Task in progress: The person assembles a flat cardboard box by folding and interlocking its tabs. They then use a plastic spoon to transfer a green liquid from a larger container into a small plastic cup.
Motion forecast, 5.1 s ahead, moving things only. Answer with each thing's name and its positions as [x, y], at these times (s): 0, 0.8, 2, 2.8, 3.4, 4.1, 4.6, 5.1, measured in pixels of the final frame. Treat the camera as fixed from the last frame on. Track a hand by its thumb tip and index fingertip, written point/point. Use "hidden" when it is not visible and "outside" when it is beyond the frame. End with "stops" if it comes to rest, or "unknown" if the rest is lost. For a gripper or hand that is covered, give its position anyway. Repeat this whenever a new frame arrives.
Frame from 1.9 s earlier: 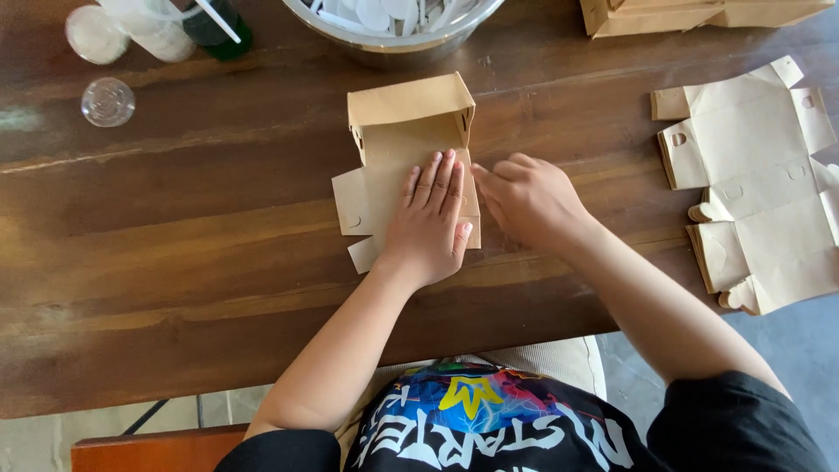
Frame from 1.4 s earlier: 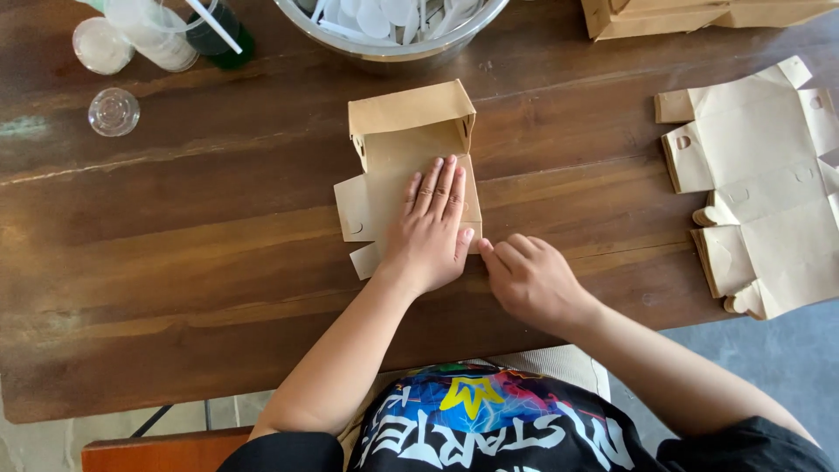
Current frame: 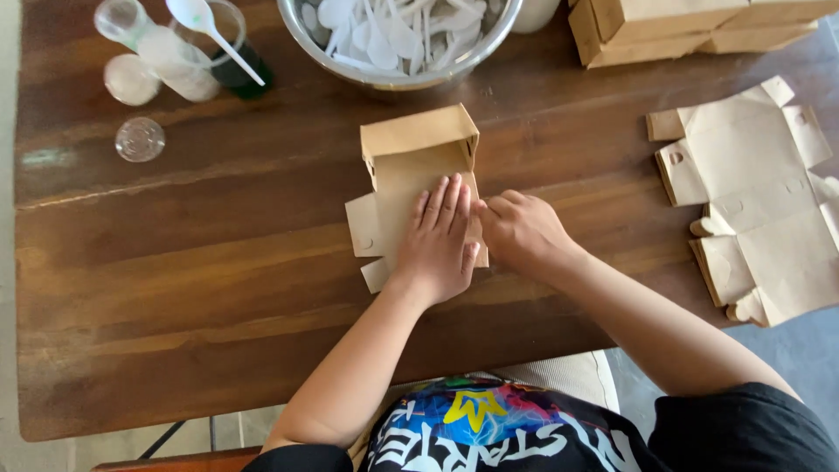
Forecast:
right hand: [480, 215]/[493, 226] [480, 211]/[493, 218] [496, 276]/[515, 285] [486, 279]/[505, 287] [484, 220]/[497, 225] [476, 205]/[491, 208] [495, 278]/[502, 278] [480, 217]/[490, 215]

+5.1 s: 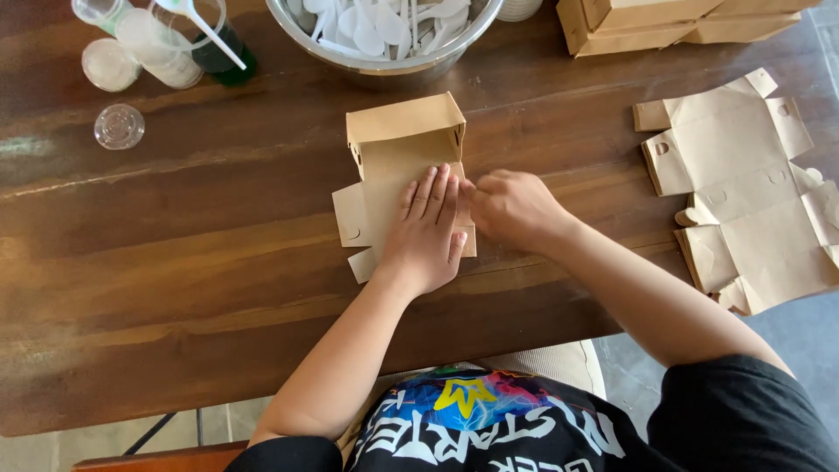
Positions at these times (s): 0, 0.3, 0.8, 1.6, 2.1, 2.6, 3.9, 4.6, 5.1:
left hand: [460, 237]/[453, 181] [461, 237]/[453, 180] [460, 239]/[452, 182] [461, 240]/[452, 183] [465, 242]/[443, 168] [476, 264]/[437, 241] [350, 259]/[326, 234] [384, 260]/[389, 228] [392, 258]/[357, 187]
right hand: [469, 205]/[479, 203] [479, 265]/[487, 265] [473, 204]/[464, 179] [473, 199]/[464, 177] [482, 205]/[488, 193] [462, 208]/[480, 178] [378, 281]/[382, 260] [407, 273]/[402, 237] [403, 261]/[387, 217]

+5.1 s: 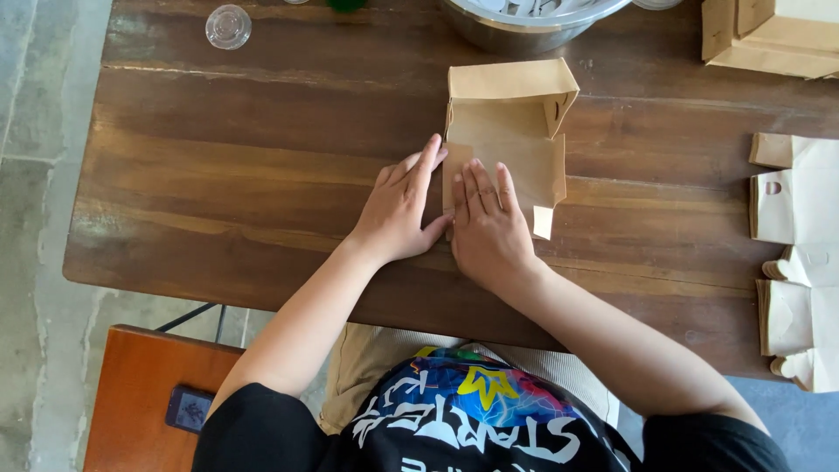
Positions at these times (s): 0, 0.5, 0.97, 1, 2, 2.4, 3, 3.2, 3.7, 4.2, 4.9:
left hand: [449, 219]/[438, 137] [446, 279]/[436, 210] [449, 205]/[435, 126] [449, 207]/[436, 127] [449, 281]/[443, 204] [452, 222]/[442, 143] [458, 279]/[448, 208] [455, 216]/[444, 147] [458, 291]/[455, 221] [462, 229]/[448, 159] [457, 207]/[442, 130]

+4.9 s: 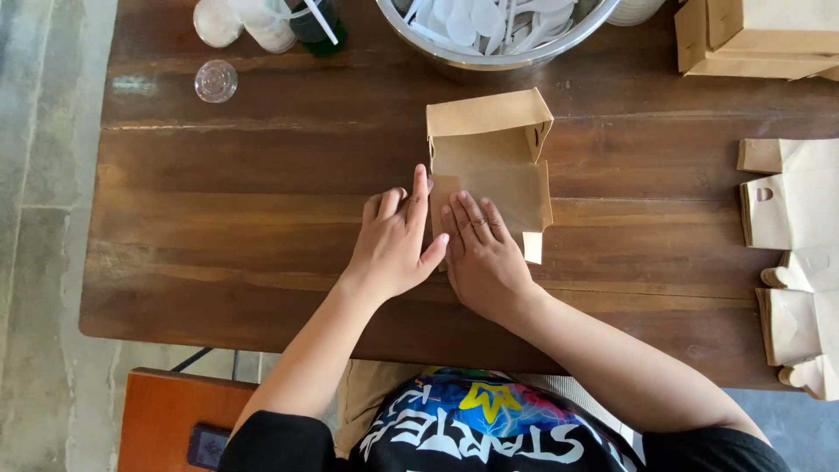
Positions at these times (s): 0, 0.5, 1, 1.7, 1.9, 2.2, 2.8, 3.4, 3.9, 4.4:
left hand: [443, 241]/[421, 169] [450, 342]/[432, 263] [447, 254]/[429, 181] [442, 235]/[422, 168] [445, 274]/[430, 204] [455, 339]/[441, 266] [446, 272]/[432, 206] [442, 236]/[430, 172] [441, 291]/[427, 228] [441, 303]/[434, 238]

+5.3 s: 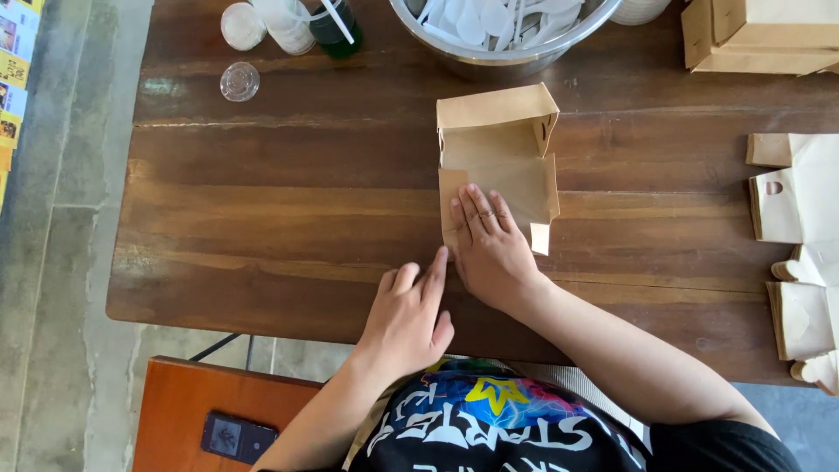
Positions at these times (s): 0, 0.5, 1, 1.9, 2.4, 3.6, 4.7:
brown cardboard takeaway box: [496, 167] [495, 166] [495, 166] [491, 166] [490, 158] [492, 143] [494, 142]
left hand: [444, 316]/[445, 252] [446, 279]/[443, 216] [444, 271]/[443, 209] [454, 264]/[451, 206] [468, 229]/[473, 192] [541, 172]/[545, 164] [541, 183]/[546, 161]
right hand: [455, 249]/[454, 203] [456, 251]/[454, 204] [456, 250]/[455, 202] [537, 241]/[545, 202] [540, 198]/[547, 185] [561, 178]/[580, 158] [550, 183]/[558, 183]

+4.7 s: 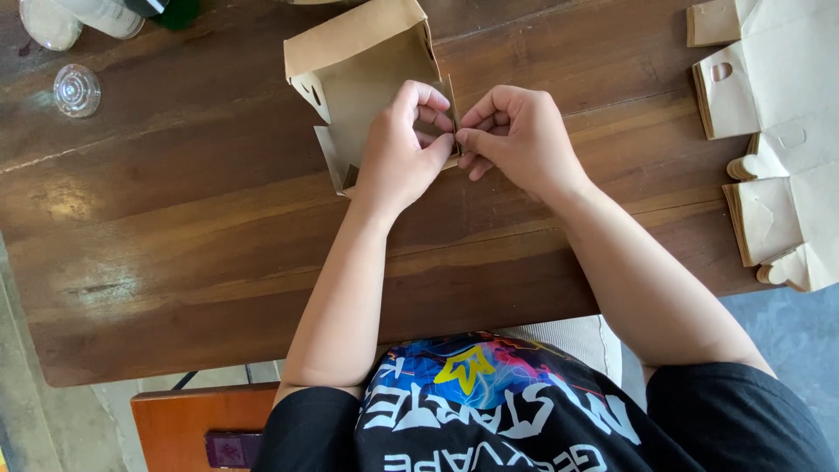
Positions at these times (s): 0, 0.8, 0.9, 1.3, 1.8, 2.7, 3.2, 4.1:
brown cardboard takeaway box: [376, 104] [436, 88] [444, 82] [437, 81] [434, 77] [437, 81] [440, 78] [413, 102]
left hand: [447, 140]/[445, 112] [355, 155]/[350, 150] [372, 164]/[368, 159] [390, 165]/[369, 135] [388, 164]/[368, 129] [388, 162]/[368, 128] [386, 166]/[372, 133] [379, 154]/[404, 98]
right hand: [457, 137]/[465, 135] [523, 121]/[535, 135] [524, 119]/[540, 132] [420, 165]/[429, 161] [414, 172]/[407, 149] [409, 170]/[396, 153] [415, 172]/[399, 152] [453, 157]/[430, 154]

